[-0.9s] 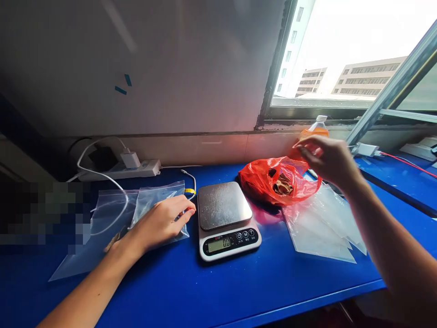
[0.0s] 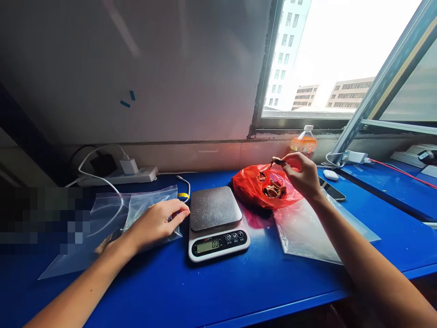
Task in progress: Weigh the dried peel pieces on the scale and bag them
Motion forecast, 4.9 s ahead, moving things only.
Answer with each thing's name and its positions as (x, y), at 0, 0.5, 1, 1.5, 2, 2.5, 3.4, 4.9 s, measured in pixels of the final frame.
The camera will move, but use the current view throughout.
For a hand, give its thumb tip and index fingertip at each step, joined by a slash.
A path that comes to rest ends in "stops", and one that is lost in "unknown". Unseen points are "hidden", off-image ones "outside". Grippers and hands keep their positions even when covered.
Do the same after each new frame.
cupped dried peel piece: (278, 161) (227, 206) (217, 218) (216, 227) (190, 195) (197, 196) (209, 198) (209, 198)
left hand: (188, 211)/(188, 216) (185, 204)/(187, 209) (211, 237)/(215, 215) (207, 233)/(217, 227) (182, 200)/(191, 195) (221, 182)/(211, 184) (184, 196)/(184, 197) (189, 204)/(189, 196)
right hand: (282, 163)/(283, 161) (234, 205)/(239, 203) (224, 222)/(228, 217) (223, 236)/(222, 226) (237, 226)/(229, 224) (253, 197)/(246, 203) (274, 190)/(278, 191) (236, 200)/(232, 201)

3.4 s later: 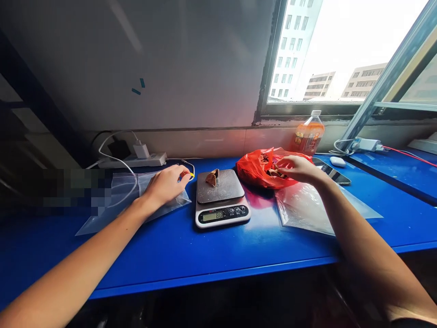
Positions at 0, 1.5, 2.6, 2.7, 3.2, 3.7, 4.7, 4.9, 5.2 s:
curled dried peel piece: hidden (233, 187) (224, 181) stops
left hand: (189, 176)/(189, 178) (194, 184)/(194, 178) (192, 189)/(194, 184) stops
right hand: (275, 173)/(278, 175) (237, 179)/(233, 181) (274, 176)/(273, 177) (275, 175)/(273, 175) (282, 170)/(278, 169) (279, 168)/(277, 166) (235, 193)/(229, 200) (235, 195)/(226, 202) (249, 177)/(242, 181)

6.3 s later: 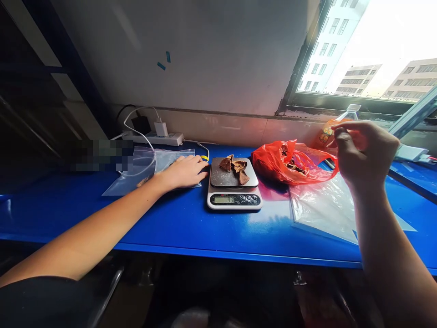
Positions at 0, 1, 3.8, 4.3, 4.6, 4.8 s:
right hand: (338, 135)/(332, 129) (247, 186)/(245, 187) (255, 177)/(248, 172) unknown

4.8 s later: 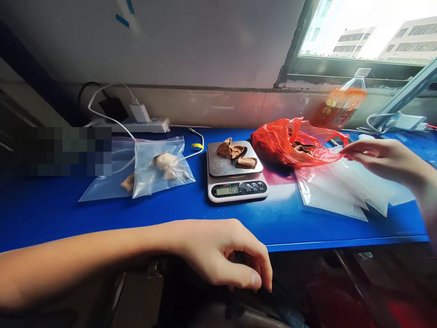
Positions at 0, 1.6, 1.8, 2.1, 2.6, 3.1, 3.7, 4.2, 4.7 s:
clear zip bag: (335, 182) (347, 167) (373, 170) (364, 184) (369, 179) (207, 258) (205, 247) (179, 249) (212, 265)
left hand: (261, 294)/(269, 298) (222, 174)/(228, 178) (224, 175)/(229, 180) (227, 187)/(233, 191) (228, 190)/(236, 192) (231, 172)/(239, 173) (239, 171)/(226, 171) (225, 189)/(222, 195) (206, 226)/(215, 225)
right hand: (350, 162)/(339, 157) (356, 120)/(337, 124) (370, 126)/(358, 129) (343, 156)/(341, 157) (351, 143)/(351, 143) (223, 175)/(216, 168) (229, 165)/(236, 174) (230, 194)/(236, 202) (221, 217)/(227, 215)

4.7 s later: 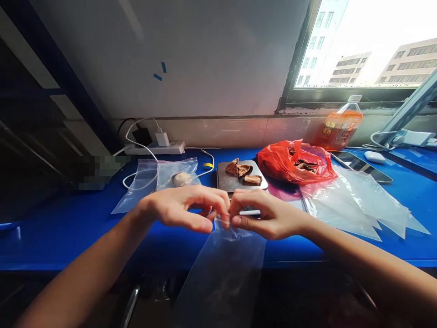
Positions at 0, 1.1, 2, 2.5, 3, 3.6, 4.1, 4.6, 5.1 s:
cupped dried peel piece: (232, 168) (232, 168) (232, 168) (232, 168) (229, 169) (214, 211) (223, 206) (238, 223) (241, 227)
curled dried peel piece: (244, 170) (244, 170) (246, 172) (240, 204) (228, 266) (214, 244) (235, 225) (256, 245) (259, 247)
oblong dried peel piece: (252, 180) (250, 186) (236, 311) (228, 299) (238, 296) (209, 268) (237, 243) (260, 269) (264, 274)
clear zip bag: (224, 273) (227, 273) (226, 272) (216, 260) (224, 253) (213, 228) (228, 209) (247, 238) (249, 239)
left hand: (219, 232)/(226, 233) (219, 218)/(223, 225) (221, 217)/(223, 223) (219, 205)/(219, 208) (216, 197)/(215, 203) (214, 176)/(216, 178) (214, 169)/(213, 160) (227, 184)/(225, 184) (227, 188)/(227, 189)
right hand: (232, 226)/(236, 225) (254, 190)/(249, 188) (255, 174)/(250, 176) (254, 206)/(243, 210) (230, 166)/(229, 165) (236, 181)/(230, 179) (249, 172)/(247, 160) (242, 186)/(232, 175) (243, 190)/(228, 182)

